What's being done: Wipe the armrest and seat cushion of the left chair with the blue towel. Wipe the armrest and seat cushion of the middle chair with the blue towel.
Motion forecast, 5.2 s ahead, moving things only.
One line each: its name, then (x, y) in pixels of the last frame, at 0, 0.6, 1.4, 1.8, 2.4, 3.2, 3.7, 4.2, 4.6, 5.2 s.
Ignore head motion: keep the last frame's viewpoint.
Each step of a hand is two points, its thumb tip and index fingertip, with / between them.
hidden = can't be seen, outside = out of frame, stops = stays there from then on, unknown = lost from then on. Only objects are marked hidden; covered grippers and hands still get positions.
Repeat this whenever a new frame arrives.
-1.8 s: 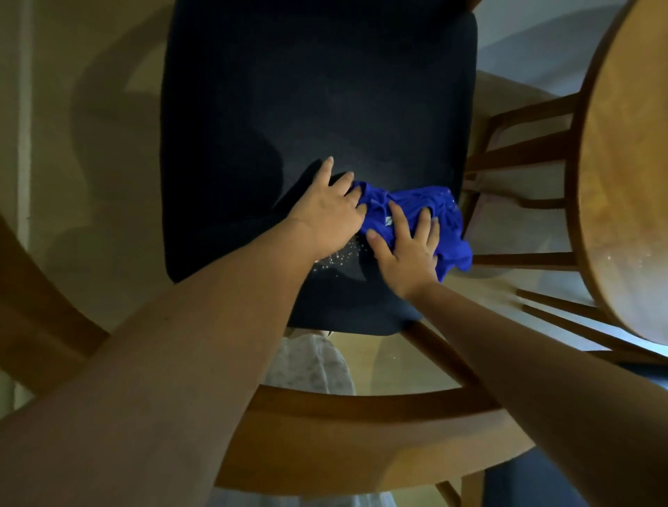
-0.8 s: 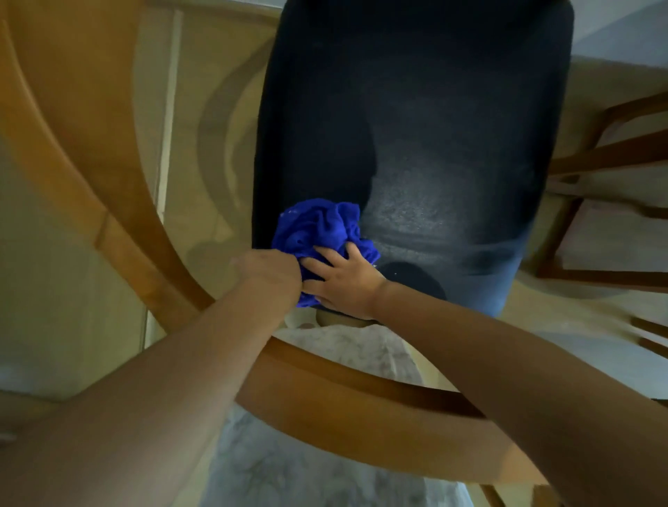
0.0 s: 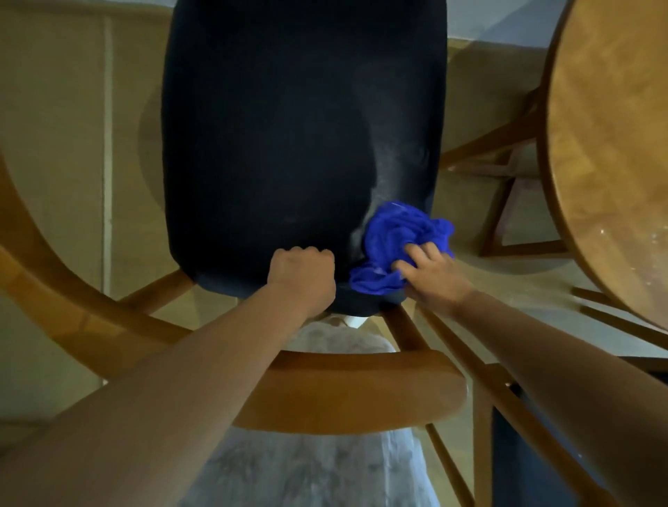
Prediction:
blue towel: (397, 243) (259, 201) (386, 243) (408, 147) (364, 271) (511, 384) outside outside outside outside
left hand: (325, 267)/(321, 257) (237, 261)/(189, 218) (345, 253)/(344, 202) (348, 268)/(344, 223) (326, 294)/(328, 249) (456, 378)/(482, 332) outside outside outside outside
right hand: (414, 304)/(399, 271) (255, 252)/(237, 221) (394, 269)/(392, 246) (392, 179)/(406, 157) (377, 295)/(361, 283) (507, 406)/(510, 391) outside outside outside outside

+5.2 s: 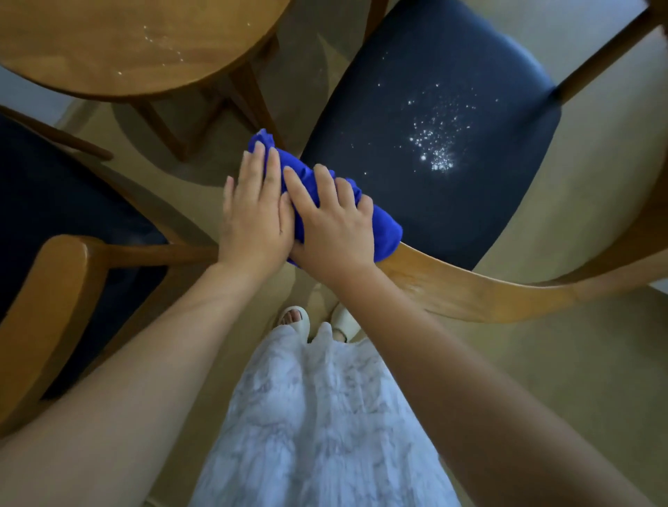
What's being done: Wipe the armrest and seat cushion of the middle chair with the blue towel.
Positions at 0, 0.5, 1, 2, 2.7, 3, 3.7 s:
blue towel: (318, 199) (433, 260) (527, 286) outside outside outside outside
left hand: (283, 188)/(269, 148) (411, 276)/(399, 228) (521, 321)/(492, 263) outside outside outside/(664, 62) outside
right hand: (291, 229)/(299, 176) (404, 282)/(412, 248) (503, 301)/(514, 265) outside outside outside/(667, 42) outside

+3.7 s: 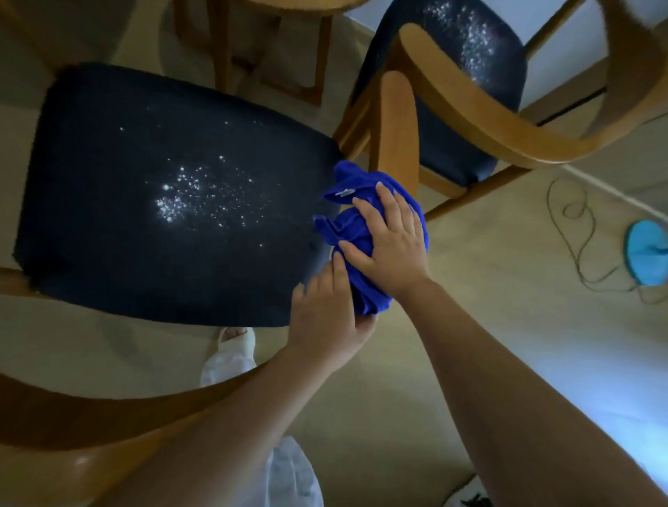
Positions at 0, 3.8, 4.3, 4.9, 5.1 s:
blue towel: (367, 232) (361, 102) (355, 112) (342, 186) (334, 224)
left hand: (377, 313)/(337, 252) (352, 93)/(364, 106) (359, 106)/(361, 126) (343, 178)/(338, 197) (341, 211)/(343, 226)
right hand: (341, 238)/(356, 196) (357, 93)/(378, 59) (358, 93)/(379, 62) (377, 83)/(379, 72) (357, 166)/(373, 134)

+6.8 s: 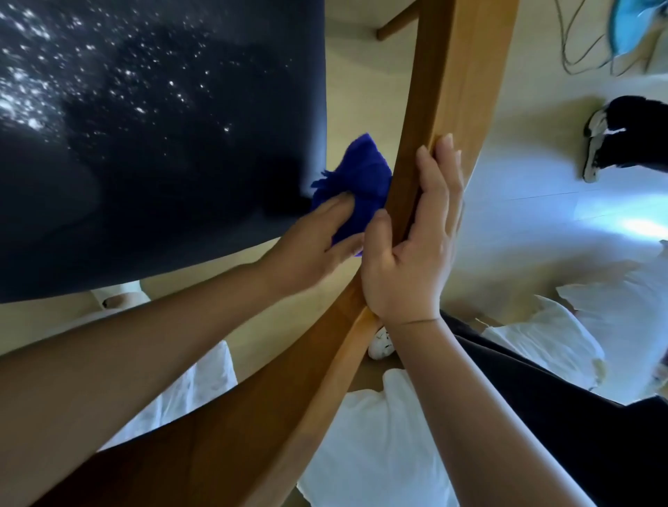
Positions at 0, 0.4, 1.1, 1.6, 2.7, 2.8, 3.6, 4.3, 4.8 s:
blue towel: (357, 190) (359, 198) (285, 170) outside outside outside outside hidden hidden
left hand: (371, 226)/(374, 223) (379, 227)/(350, 210) (307, 214)/(283, 192) outside unknown
right hand: (388, 208)/(421, 151) (389, 207)/(422, 150) (366, 218)/(382, 167) outside outside outside outside unknown

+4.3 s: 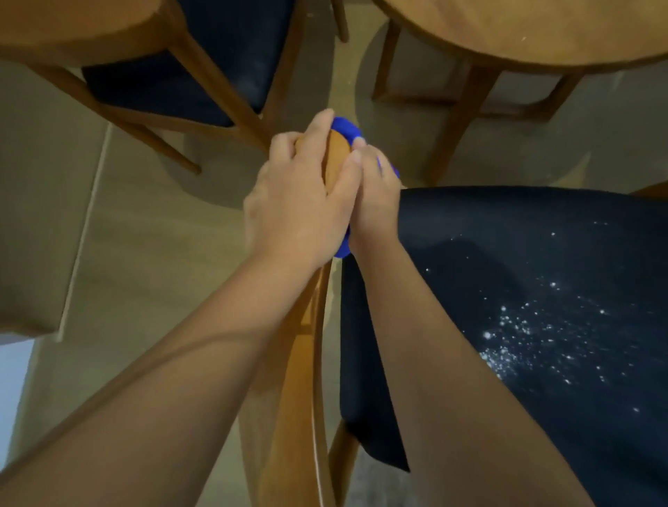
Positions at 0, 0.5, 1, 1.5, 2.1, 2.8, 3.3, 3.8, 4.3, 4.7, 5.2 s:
blue towel: (355, 172) (360, 163) (365, 173) (345, 335) (407, 226) (517, 221) outside outside (420, 226) (386, 287) (456, 283)
left hand: (354, 142)/(327, 94) (356, 153)/(333, 106) (357, 144)/(332, 101) (350, 212)/(335, 143) (375, 276)/(351, 249) (511, 232)/(493, 196) (540, 247)/(521, 211) (440, 266)/(417, 233) (355, 301)/(328, 274) (353, 345)/(326, 304) (468, 321)/(431, 277)
right hand: (357, 142)/(339, 146) (356, 173)/(353, 181) (363, 182)/(354, 177) (357, 284)/(348, 290) (363, 253)/(349, 216) (515, 209)/(514, 188) outside (634, 253)/(650, 227) (380, 241)/(374, 215) (369, 331)/(348, 324) (475, 303)/(457, 305)

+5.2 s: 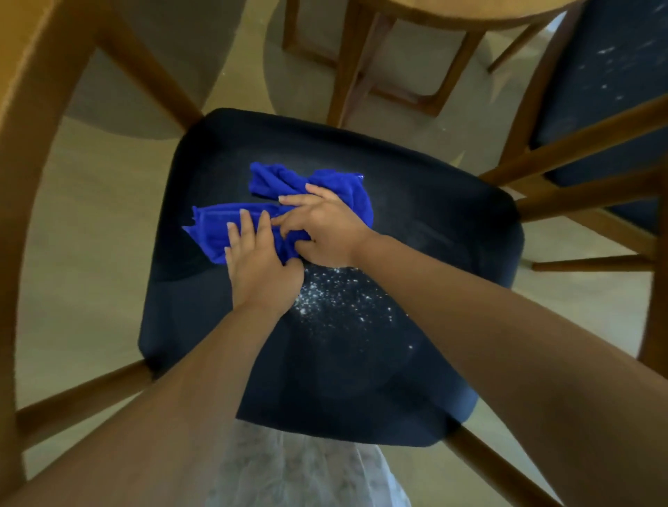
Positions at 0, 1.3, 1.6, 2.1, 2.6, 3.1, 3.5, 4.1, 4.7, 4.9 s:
blue towel: (282, 213) (381, 263) (229, 245) (216, 300) (318, 277) (471, 291) (455, 353) (335, 379) (287, 336) (251, 342)
left hand: (288, 254)/(259, 204) (199, 305)/(191, 243) (167, 281)/(143, 243) (172, 317)/(156, 295) (314, 295)/(277, 273) (451, 307)/(461, 271) (432, 355)/(451, 338) (334, 368)/(341, 365) (217, 330)/(233, 311) (192, 328)/(213, 303)
right hand: (295, 235)/(281, 237) (336, 271)/(358, 244) (183, 271)/(196, 221) (213, 337)/(192, 335) (346, 298)/(319, 301) (480, 323)/(460, 296) (441, 394)/(446, 348) (337, 410)/(345, 375) (240, 327)/(274, 301) (149, 358)/(207, 311)

